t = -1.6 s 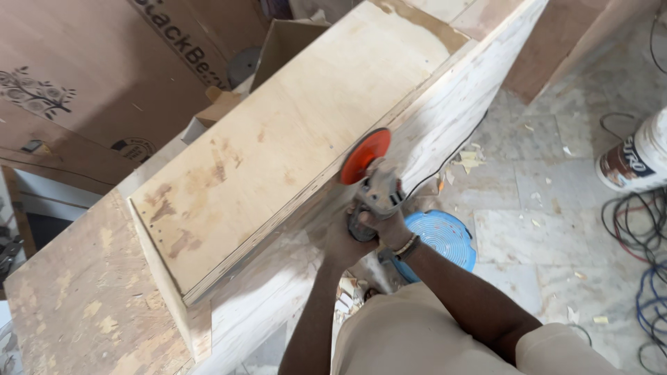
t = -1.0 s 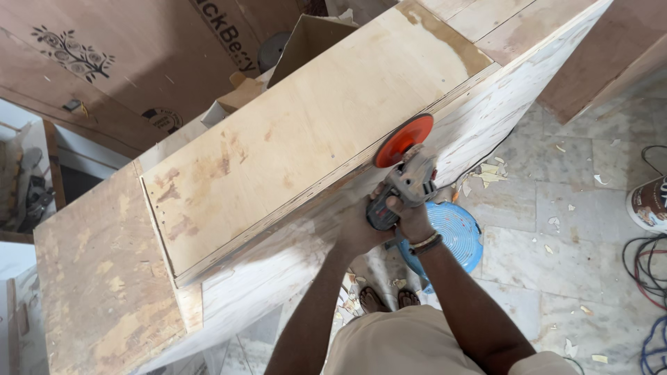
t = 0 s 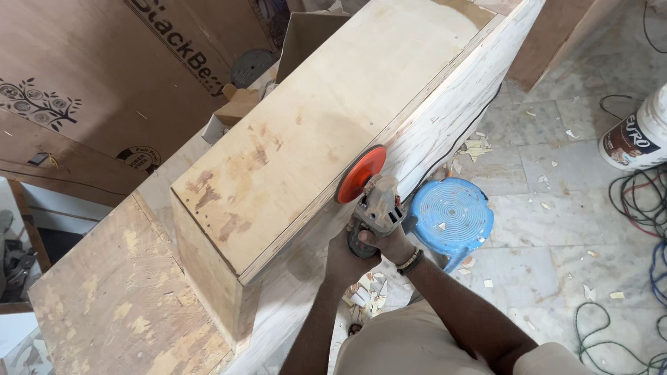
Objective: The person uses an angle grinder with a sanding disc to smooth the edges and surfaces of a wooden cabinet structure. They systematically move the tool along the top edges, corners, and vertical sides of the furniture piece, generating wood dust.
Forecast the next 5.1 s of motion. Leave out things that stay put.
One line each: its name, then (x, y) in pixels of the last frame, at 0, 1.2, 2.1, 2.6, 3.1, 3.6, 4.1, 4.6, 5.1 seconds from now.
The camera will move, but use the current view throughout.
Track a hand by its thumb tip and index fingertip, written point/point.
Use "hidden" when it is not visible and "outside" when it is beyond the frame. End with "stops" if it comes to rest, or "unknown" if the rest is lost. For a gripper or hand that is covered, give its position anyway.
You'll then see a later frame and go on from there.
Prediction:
angle grinder with orange sanding disc: (372, 202) (444, 141) (446, 133) (471, 107) (433, 150) (379, 202) (391, 194) (400, 193) (368, 229)
left hand: (379, 256)/(366, 232) (444, 205)/(421, 184) (441, 195)/(420, 176) (461, 174)/(437, 157) (428, 212)/(408, 189) (379, 260)/(361, 236) (390, 254)/(371, 230) (398, 257)/(378, 235) (379, 285)/(361, 259)
right hand: (362, 238)/(358, 214) (442, 162)/(428, 152) (444, 151)/(429, 143) (468, 124)/(450, 117) (429, 177)/(415, 159) (373, 232)/(366, 210) (384, 222)/(376, 201) (394, 220)/(383, 203) (363, 266)/(356, 237)

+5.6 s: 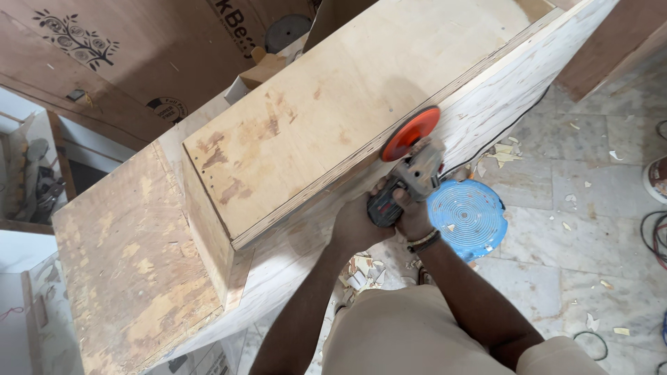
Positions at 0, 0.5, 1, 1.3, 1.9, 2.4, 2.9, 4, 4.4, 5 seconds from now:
angle grinder with orange sanding disc: (411, 167) (383, 189) (348, 222) (361, 213) (370, 205) (397, 181) (353, 214) (330, 236) (327, 240) (333, 234)
left hand: (393, 232)/(378, 207) (378, 246)/(364, 222) (364, 271)/(353, 242) (368, 267)/(357, 240) (371, 261)/(360, 233) (390, 241)/(375, 216) (357, 266)/(348, 241) (334, 286)/(325, 255) (334, 290)/(326, 261) (339, 285)/(332, 258)
right hand: (398, 193)/(392, 176) (368, 222)/(368, 198) (332, 257)/(335, 232) (343, 248)/(345, 220) (355, 241)/(356, 214) (384, 209)/(380, 186) (335, 251)/(337, 225) (312, 273)/(318, 239) (307, 280)/(312, 245) (313, 271)/(319, 239)

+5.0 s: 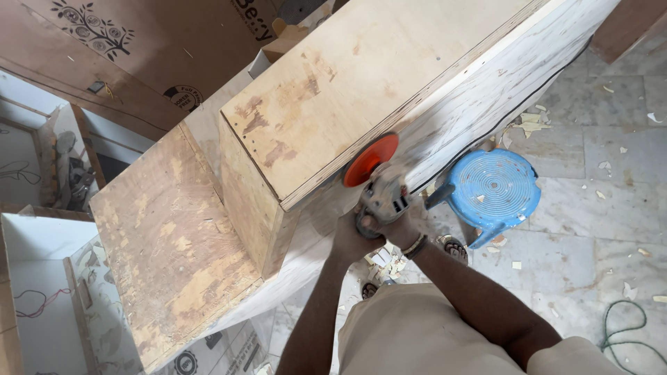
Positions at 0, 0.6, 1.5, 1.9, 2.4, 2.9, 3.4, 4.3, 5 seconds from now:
angle grinder with orange sanding disc: (379, 189) (367, 207) (347, 215) (341, 222) (349, 216) (337, 227) (491, 227) outside outside
left hand: (386, 239)/(377, 214) (382, 256)/(370, 226) (358, 267)/(350, 236) (358, 270)/(348, 243) (360, 266)/(351, 236) (363, 273)/(353, 243) (470, 285)/(471, 236) outside outside
right hand: (362, 223)/(365, 194) (350, 243)/(352, 218) (323, 256)/(329, 227) (322, 263)/(331, 227) (326, 256)/(331, 224) (326, 266)/(337, 231) (459, 257)/(464, 230) outside outside

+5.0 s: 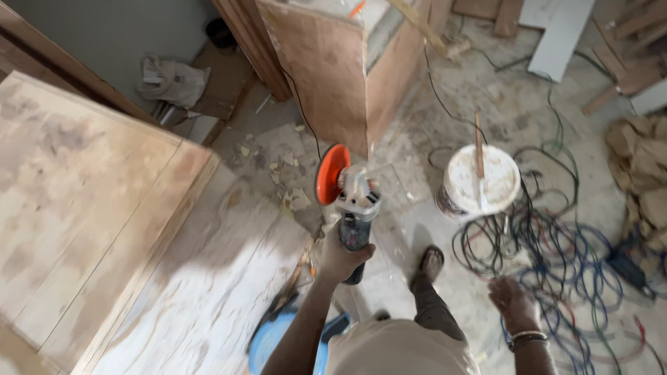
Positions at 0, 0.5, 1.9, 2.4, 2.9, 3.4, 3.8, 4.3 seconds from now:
angle grinder with orange sanding disc: (352, 203) (317, 75) (301, 83) (356, 93) (362, 150) (350, 263) (329, 284) (273, 373)
black power cord: (304, 117) (304, 117) (301, 72) (361, 57) (384, 150) (408, 245) (290, 367) (290, 367)
left hand: (373, 246)/(359, 227) (349, 96)/(339, 97) (333, 71)/(322, 85) (386, 96)/(365, 103) (394, 165)/(373, 168) (392, 273)/(363, 272) (375, 317)/(359, 312) outside
right hand: (511, 272)/(499, 272) (423, 73)/(420, 77) outside (340, 0)/(335, 0) (376, 77)/(368, 75) (375, 238)/(358, 238) (339, 291)/(328, 284) outside/(271, 369)

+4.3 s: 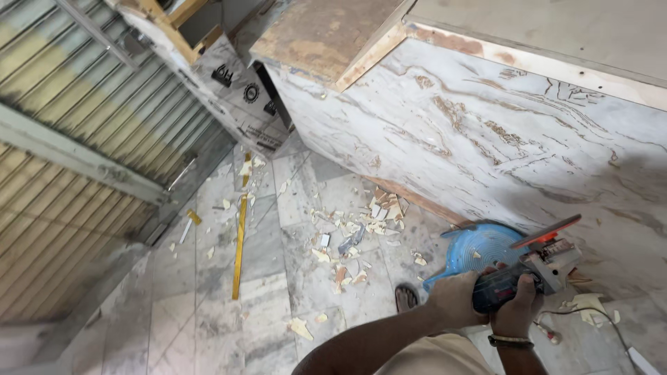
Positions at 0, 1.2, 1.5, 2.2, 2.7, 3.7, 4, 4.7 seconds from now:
angle grinder with orange sanding disc: (532, 269) (433, 76) (415, 56) (420, 61) (419, 58) (427, 51) (429, 56) (434, 53)
left hand: (490, 316)/(474, 281) (387, 101)/(405, 80) (394, 84)/(408, 62) (396, 83)/(405, 63) (398, 82)/(406, 65) (401, 78)/(415, 61) (403, 81)/(413, 65) (406, 78)/(416, 61)
right hand: (523, 272)/(519, 261) (397, 66)/(418, 66) (382, 56)/(409, 56) (386, 66)/(408, 53) (384, 57)/(411, 46) (393, 48)/(422, 42) (394, 53)/(418, 47) (398, 51)/(426, 44)

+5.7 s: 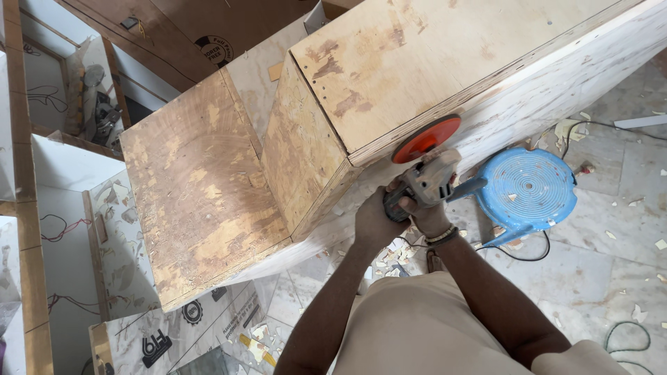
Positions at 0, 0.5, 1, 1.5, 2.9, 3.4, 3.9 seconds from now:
angle grinder with orange sanding disc: (424, 170) (385, 195) (378, 204) (366, 216) (359, 211) (362, 213) (350, 220)
left hand: (410, 220)/(392, 198) (394, 237)/(376, 212) (383, 241)/(367, 209) (385, 244)/(369, 216) (381, 245)/(367, 220) (378, 244)/(360, 215) (366, 250)/(351, 218)
right hand: (400, 204)/(401, 178) (362, 233)/(370, 203) (355, 241)/(357, 217) (350, 250)/(357, 217) (345, 248)/(353, 215) (343, 247)/(350, 219) (334, 252)/(342, 222)

